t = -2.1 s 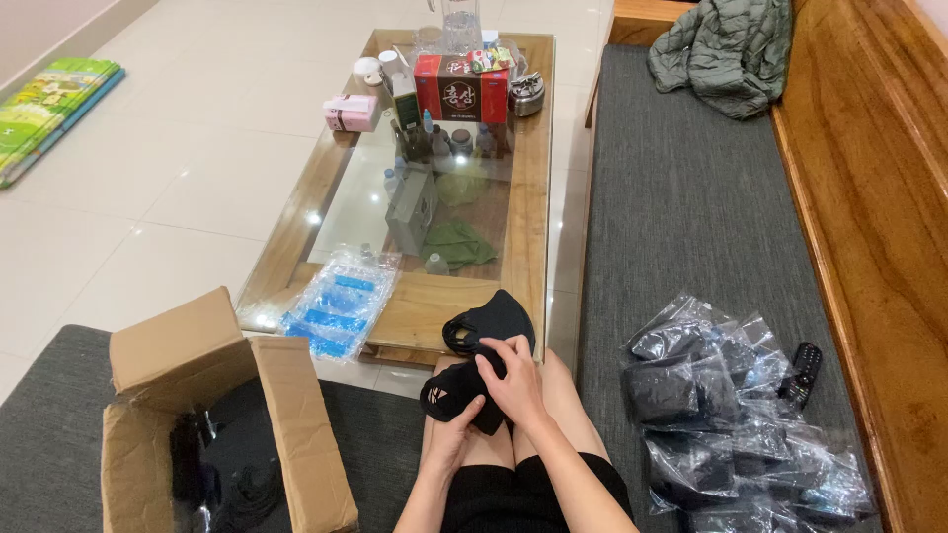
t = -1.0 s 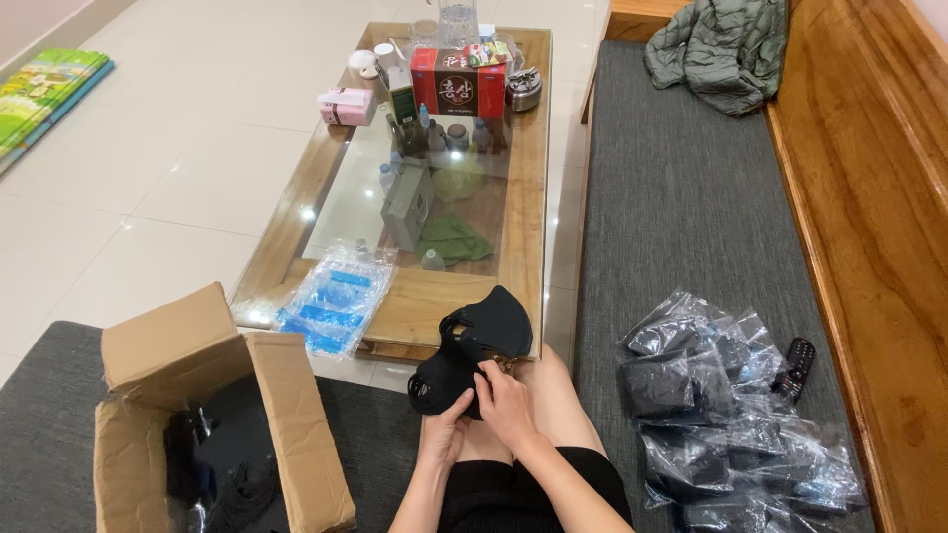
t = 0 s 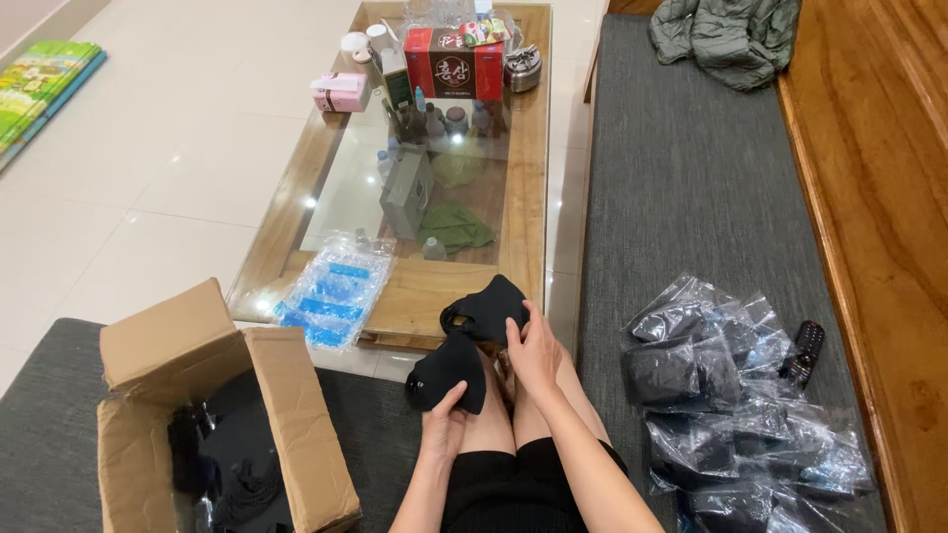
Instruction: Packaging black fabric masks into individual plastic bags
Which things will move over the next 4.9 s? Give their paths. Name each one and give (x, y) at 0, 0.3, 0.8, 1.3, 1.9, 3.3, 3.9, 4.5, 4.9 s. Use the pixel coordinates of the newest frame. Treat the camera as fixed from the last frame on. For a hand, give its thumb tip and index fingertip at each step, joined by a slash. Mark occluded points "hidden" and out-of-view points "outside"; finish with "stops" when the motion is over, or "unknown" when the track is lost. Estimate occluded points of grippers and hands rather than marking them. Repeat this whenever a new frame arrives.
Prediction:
black fabric mask: hidden hidden hidden hidden hidden (450, 359) (481, 317) (486, 313) (487, 312)
left hand: (463, 384)/(450, 365) (453, 389)/(449, 383) (459, 380)/(446, 361) (459, 378)/(449, 360) (467, 378)/(452, 358) (468, 379)/(452, 357) (444, 380)/(441, 368) (468, 383)/(453, 360) (467, 382)/(453, 359)
right hand: (511, 320)/(524, 303) (507, 327)/(515, 307) (507, 328)/(514, 307) (507, 328)/(515, 308) (484, 346)/(491, 321) (477, 369)/(474, 360) (511, 323)/(515, 321) (507, 331)/(513, 311) (506, 330)/(512, 312)

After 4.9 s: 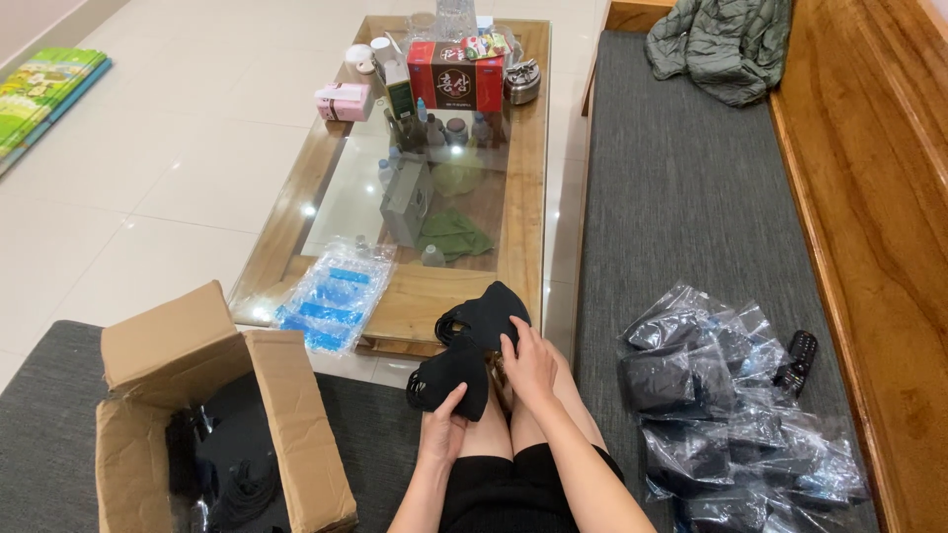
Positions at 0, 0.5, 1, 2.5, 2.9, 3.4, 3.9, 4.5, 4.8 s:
black fabric mask: hidden hidden hidden (450, 353) (480, 319) (483, 315) stops
right hand: (504, 336)/(511, 318) (504, 336)/(510, 317) (502, 337)/(507, 319) (479, 366)/(465, 357) (512, 327)/(516, 319) (508, 330)/(522, 307) (503, 337)/(509, 315) stops

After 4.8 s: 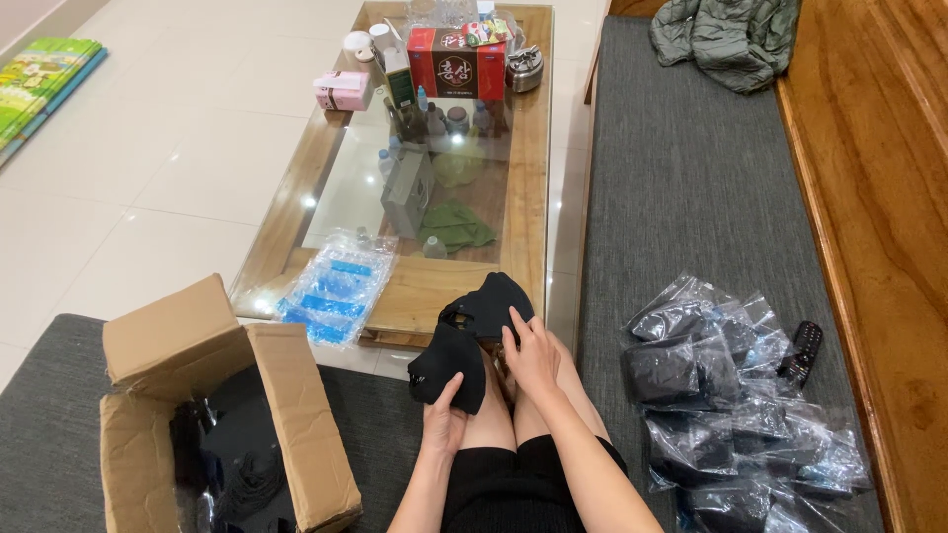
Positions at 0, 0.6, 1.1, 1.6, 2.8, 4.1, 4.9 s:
black fabric mask: hidden hidden hidden (455, 352) (486, 310) stops
left hand: (460, 377)/(445, 357) (474, 363)/(454, 355) (483, 364)/(459, 354) (457, 372)/(447, 355) stops
right hand: (506, 330)/(512, 306) (511, 325)/(518, 307) (473, 344)/(476, 338) (469, 377)/(470, 367) (513, 323)/(517, 305) stops

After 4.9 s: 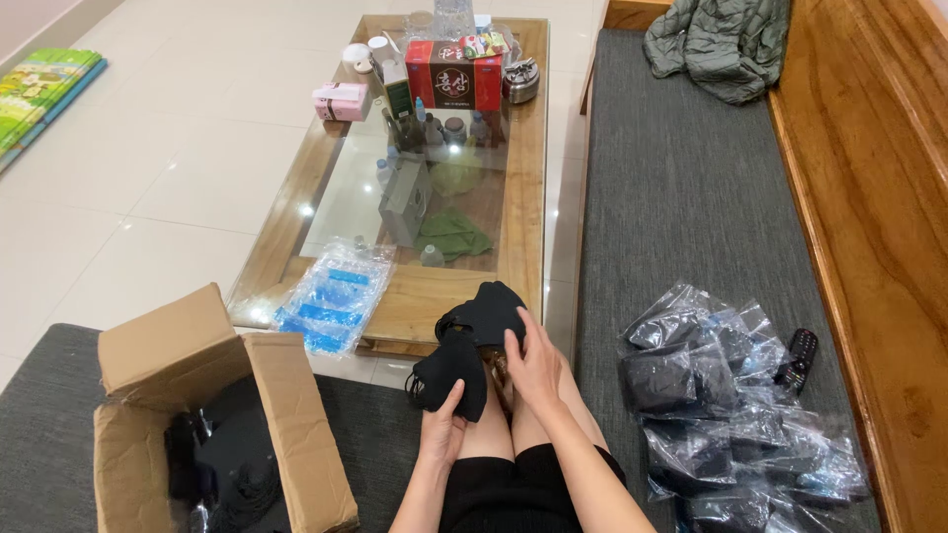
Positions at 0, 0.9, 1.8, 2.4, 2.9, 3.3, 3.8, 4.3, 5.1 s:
right hand: (509, 333)/(519, 308) (469, 361)/(473, 358) (494, 327)/(494, 323) (507, 328)/(516, 304) (506, 328)/(511, 308) (506, 329)/(511, 308) (508, 329)/(515, 308) (480, 358)/(478, 342) (474, 390)/(473, 380)

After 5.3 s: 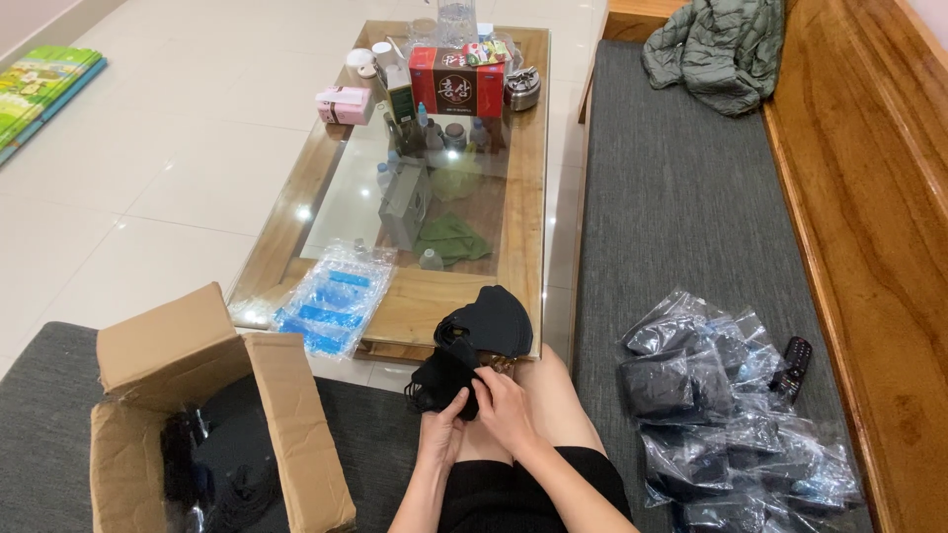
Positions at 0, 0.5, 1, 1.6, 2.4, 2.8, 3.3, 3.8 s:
black fabric mask: (455, 361) (479, 320) stops
right hand: (476, 382)/(474, 377) (502, 331)/(504, 325) (508, 335)/(519, 307) (506, 336)/(510, 312) (506, 337)/(510, 313) (481, 352)/(481, 330) (478, 359)/(475, 349) (470, 368)/(470, 352)

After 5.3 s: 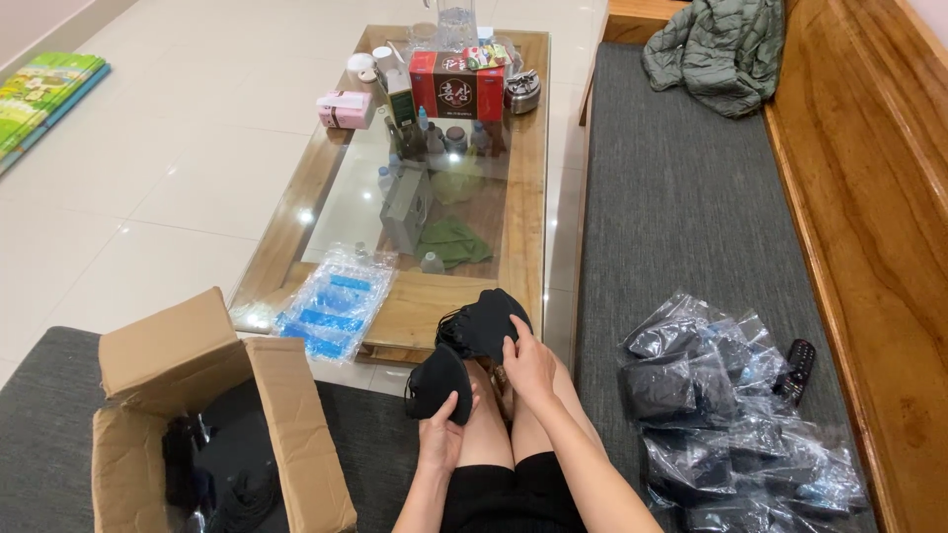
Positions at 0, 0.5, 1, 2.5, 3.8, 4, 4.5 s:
right hand: (509, 338)/(512, 315) (508, 338)/(511, 315) (507, 338)/(511, 315) (480, 385)/(477, 376) (508, 335)/(511, 328) (509, 336)/(515, 326) (503, 343)/(507, 324)

